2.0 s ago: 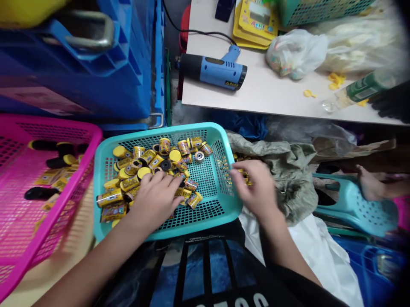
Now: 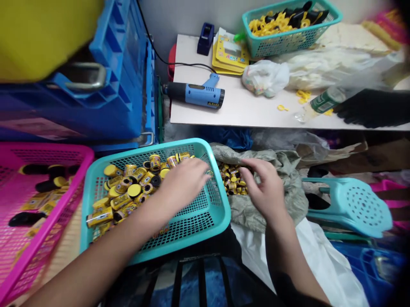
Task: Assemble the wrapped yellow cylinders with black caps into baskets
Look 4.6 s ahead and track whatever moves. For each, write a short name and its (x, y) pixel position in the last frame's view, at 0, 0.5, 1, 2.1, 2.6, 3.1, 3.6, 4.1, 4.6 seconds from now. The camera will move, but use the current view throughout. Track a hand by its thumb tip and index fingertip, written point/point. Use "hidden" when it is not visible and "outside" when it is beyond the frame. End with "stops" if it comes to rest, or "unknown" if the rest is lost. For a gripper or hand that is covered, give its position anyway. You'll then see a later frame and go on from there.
yellow wrapped cylinder: hidden (175, 167) (222, 171) hidden hidden hidden hidden hidden hidden
yellow wrapped cylinder: hidden hidden hidden (189, 151) (168, 177) hidden hidden hidden hidden
yellow wrapped cylinder: hidden hidden hidden hidden (182, 187) (193, 205) (195, 210) stops
yellow wrapped cylinder: hidden hidden hidden hidden (195, 165) (195, 165) (183, 177) (208, 176) hidden
left hand: (208, 177)/(208, 172) (181, 171)/(185, 161) (225, 171)/(230, 169) (190, 151)/(190, 147) (166, 173)/(170, 173) (146, 171)/(149, 177) (167, 183)/(163, 179) (176, 187)/(177, 178) (237, 171)/(231, 162)
right hand: (241, 168)/(238, 161) (189, 183)/(183, 179) (267, 176)/(269, 168) (181, 188)/(184, 178) (186, 194)/(180, 181) (185, 191)/(187, 185) (189, 180)/(184, 173) (204, 187)/(207, 178) (285, 175)/(282, 173)

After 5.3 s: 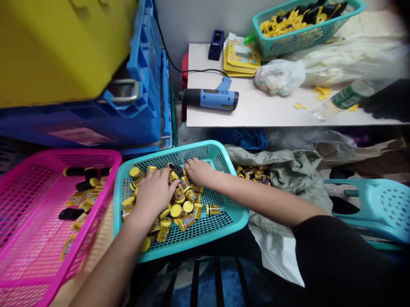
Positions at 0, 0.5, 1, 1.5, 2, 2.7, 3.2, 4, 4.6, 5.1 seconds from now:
yellow wrapped cylinder: hidden (178, 166) (263, 180) hidden hidden hidden hidden hidden hidden hidden
yellow wrapped cylinder: hidden (255, 157) (301, 178) hidden hidden hidden hidden hidden hidden hidden
yellow wrapped cylinder: hidden hidden hidden hidden (207, 185) (222, 190) (227, 186) (234, 194) hidden hidden
yellow wrapped cylinder: hidden hidden hidden hidden (179, 192) (196, 192) (205, 191) (214, 192) hidden hidden
left hand: (176, 179)/(169, 174) (182, 165)/(182, 159) (273, 184)/(265, 165) (173, 201)/(170, 187) (184, 193)/(185, 181) (197, 193)/(198, 183) (194, 200)/(205, 199) (188, 200)/(205, 199) (158, 184)/(154, 178) (169, 210)/(165, 199)
right hand: (189, 171)/(185, 171) (257, 164)/(260, 155) (300, 185)/(313, 168) (199, 189)/(196, 187) (202, 192)/(196, 179) (223, 188)/(215, 184) (225, 189)/(223, 179) (221, 199)/(216, 185) (261, 166)/(259, 158) (182, 184)/(176, 181)

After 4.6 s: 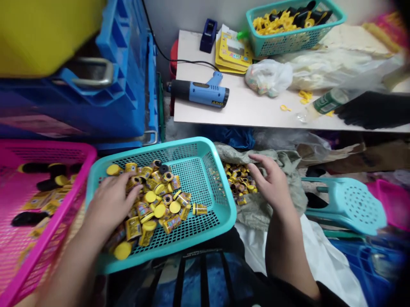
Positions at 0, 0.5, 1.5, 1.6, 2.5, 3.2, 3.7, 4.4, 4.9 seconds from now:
yellow wrapped cylinder: hidden hidden (202, 189) (213, 186) hidden hidden hidden hidden hidden
yellow wrapped cylinder: hidden hidden hidden hidden hidden (126, 193) (164, 192) hidden hidden
yellow wrapped cylinder: hidden hidden hidden hidden hidden (167, 174) (190, 174) hidden hidden
left hand: (141, 182)/(137, 176) (152, 211)/(148, 199) (178, 203)/(178, 189) (182, 202)/(183, 188) (137, 178)/(134, 180) (131, 196)/(134, 179) (171, 197)/(159, 188) (135, 181)/(135, 167) (131, 201)/(129, 194)
right hand: (250, 166)/(248, 158) (168, 182)/(162, 179) (197, 199)/(200, 185) (209, 195)/(212, 182) (250, 158)/(241, 156) (165, 183)/(157, 168) (188, 185)/(185, 168) (296, 155)/(286, 150) (153, 176)/(141, 173)

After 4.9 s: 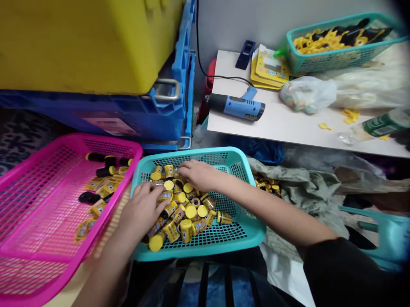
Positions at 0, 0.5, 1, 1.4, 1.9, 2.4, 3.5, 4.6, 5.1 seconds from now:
yellow wrapped cylinder: hidden (175, 190) (261, 194) hidden hidden hidden hidden hidden hidden
yellow wrapped cylinder: hidden (199, 183) (294, 189) hidden hidden hidden hidden hidden hidden
yellow wrapped cylinder: hidden hidden hidden hidden hidden (173, 191) (197, 187) hidden hidden
yellow wrapped cylinder: hidden hidden hidden hidden hidden (192, 186) (207, 204) hidden hidden
left hand: (166, 198)/(164, 191) (178, 199)/(173, 187) (262, 201)/(252, 176) (181, 178)/(177, 167) (161, 198)/(159, 187) (178, 194)/(180, 183) (192, 198)/(189, 176) (234, 196)/(232, 178) (168, 182)/(170, 177)
right hand: (187, 179)/(176, 174) (195, 192)/(190, 178) (291, 192)/(285, 180) (325, 172)/(316, 168) (193, 174)/(188, 173) (191, 173)/(193, 179) (210, 215)/(207, 195) (270, 179)/(271, 177) (277, 170)/(280, 169)

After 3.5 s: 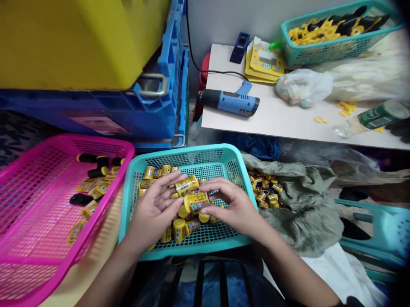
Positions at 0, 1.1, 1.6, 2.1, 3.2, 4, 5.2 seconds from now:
left hand: (182, 197)/(179, 175) (226, 193)/(225, 175) (160, 181)/(163, 176) (161, 188)/(162, 182) (211, 204)/(206, 198) (175, 186)/(172, 185) (241, 202)/(230, 192)
right hand: (200, 213)/(198, 194) (266, 174)/(267, 173) (272, 165)/(275, 164) (178, 169)/(171, 172) (209, 223)/(200, 186) (187, 177)/(194, 173) (257, 207)/(243, 177)

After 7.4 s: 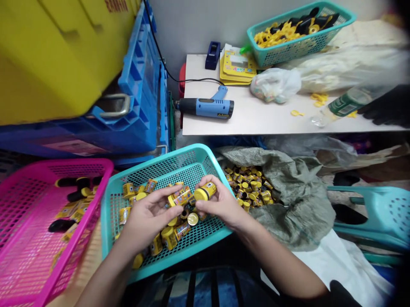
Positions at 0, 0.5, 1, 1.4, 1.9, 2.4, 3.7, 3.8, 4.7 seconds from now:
yellow wrapped cylinder: (180, 198) (240, 179) hidden hidden hidden hidden hidden hidden hidden
yellow wrapped cylinder: (205, 192) (264, 178) hidden hidden hidden hidden hidden hidden hidden
yellow wrapped cylinder: hidden hidden hidden (182, 187) (250, 181) hidden hidden hidden hidden
yellow wrapped cylinder: hidden hidden hidden (168, 199) (197, 188) hidden hidden hidden hidden
left hand: (187, 205)/(183, 188) (240, 188)/(231, 158) (165, 205)/(169, 201) (168, 203)/(168, 203) (203, 194)/(198, 188) (169, 202)/(167, 194) (214, 177)/(217, 164) (180, 187)/(183, 190) (167, 206)/(166, 195)
right hand: (198, 205)/(203, 186) (248, 188)/(260, 167) (185, 193)/(174, 190) (179, 193)/(169, 182) (263, 181)/(258, 177) (260, 163)/(253, 153) (263, 172)/(268, 163) (235, 172)/(234, 163) (201, 203)/(204, 191)

